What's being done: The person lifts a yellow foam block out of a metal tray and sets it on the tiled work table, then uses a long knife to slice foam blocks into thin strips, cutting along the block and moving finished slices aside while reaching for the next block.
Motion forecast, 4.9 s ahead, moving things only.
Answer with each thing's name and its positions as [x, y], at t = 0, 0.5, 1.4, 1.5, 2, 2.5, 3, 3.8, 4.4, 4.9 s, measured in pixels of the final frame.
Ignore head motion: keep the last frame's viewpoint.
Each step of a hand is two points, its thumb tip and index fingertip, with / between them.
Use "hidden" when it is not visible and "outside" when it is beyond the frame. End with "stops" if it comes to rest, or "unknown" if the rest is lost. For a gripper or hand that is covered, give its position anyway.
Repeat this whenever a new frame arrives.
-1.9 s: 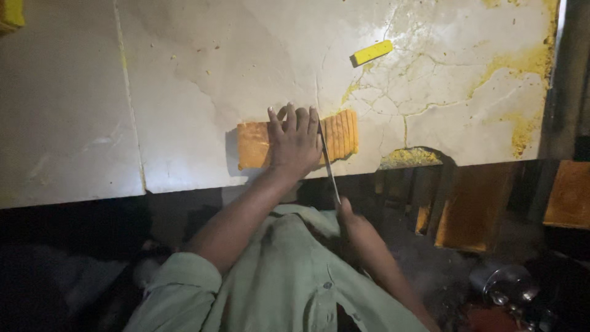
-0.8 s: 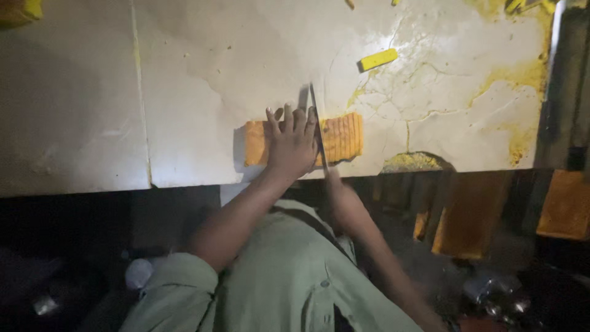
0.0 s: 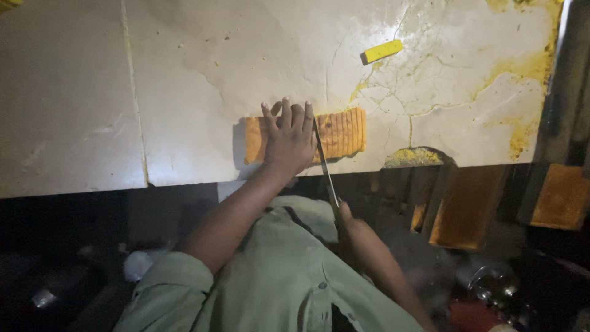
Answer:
long knife: [327, 175] [315, 142] [311, 157] [308, 133] [310, 167] [298, 141] [296, 107] [286, 114] [280, 102] [287, 122]
left hand: [312, 136]/[306, 104] [308, 133]/[301, 101] [303, 133]/[295, 103] [301, 132]/[294, 101] [299, 133]/[290, 102] [292, 127]/[283, 98] [293, 130]/[283, 96] [282, 131]/[278, 103] [282, 134]/[273, 99] [280, 132]/[270, 101]
right hand: [317, 232]/[333, 193] [311, 203]/[325, 173] [318, 198]/[323, 196] [310, 180]/[318, 173] [318, 198]/[320, 213] [304, 194]/[311, 162] [297, 172]/[305, 142] [291, 184]/[299, 150] [280, 174]/[293, 145] [290, 185]/[299, 158]

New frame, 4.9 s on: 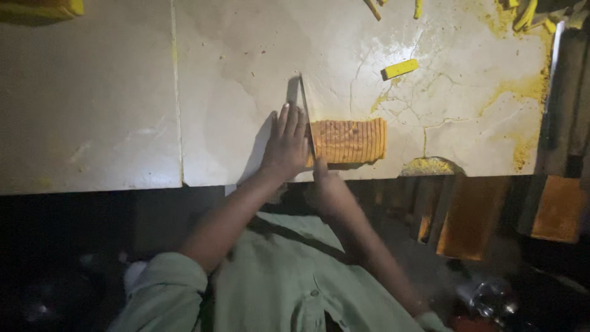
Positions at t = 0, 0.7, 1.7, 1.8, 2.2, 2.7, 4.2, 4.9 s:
long knife: [310, 131] [305, 120] [312, 181] [304, 165] [295, 136] [293, 117] [288, 172] [403, 162]
left hand: [306, 139]/[298, 110] [301, 138]/[296, 109] [297, 142]/[291, 111] [297, 142]/[290, 111] [291, 137]/[286, 106] [288, 136]/[285, 104] [279, 146]/[274, 116] [236, 111]/[227, 86]
right hand: [311, 190]/[320, 165] [304, 181]/[313, 152] [304, 237]/[315, 208] [299, 218]/[312, 191] [295, 197]/[303, 166] [290, 177]/[300, 154] [278, 235]/[294, 203] [372, 204]/[387, 189]

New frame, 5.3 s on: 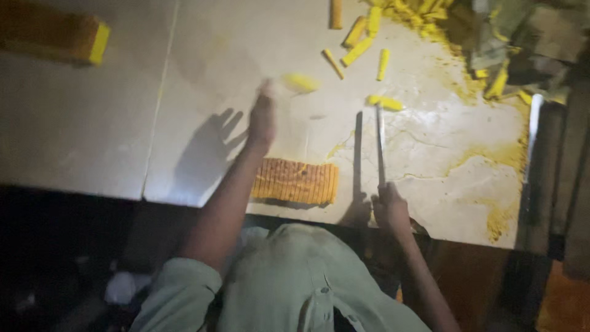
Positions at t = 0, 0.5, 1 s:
long knife: [381, 159] [296, 127] [111, 72]
orange-topped foam block: [293, 182] [255, 174] [77, 106]
yellow foam strip: [385, 102] [385, 79] hidden
yellow foam end piece: [301, 83] [359, 64] hidden
left hand: [266, 95]/[261, 75] [224, 198]/[199, 169] [48, 118]/outside
right hand: [372, 197]/[380, 192] [296, 169]/[300, 167] [137, 114]/[131, 99]

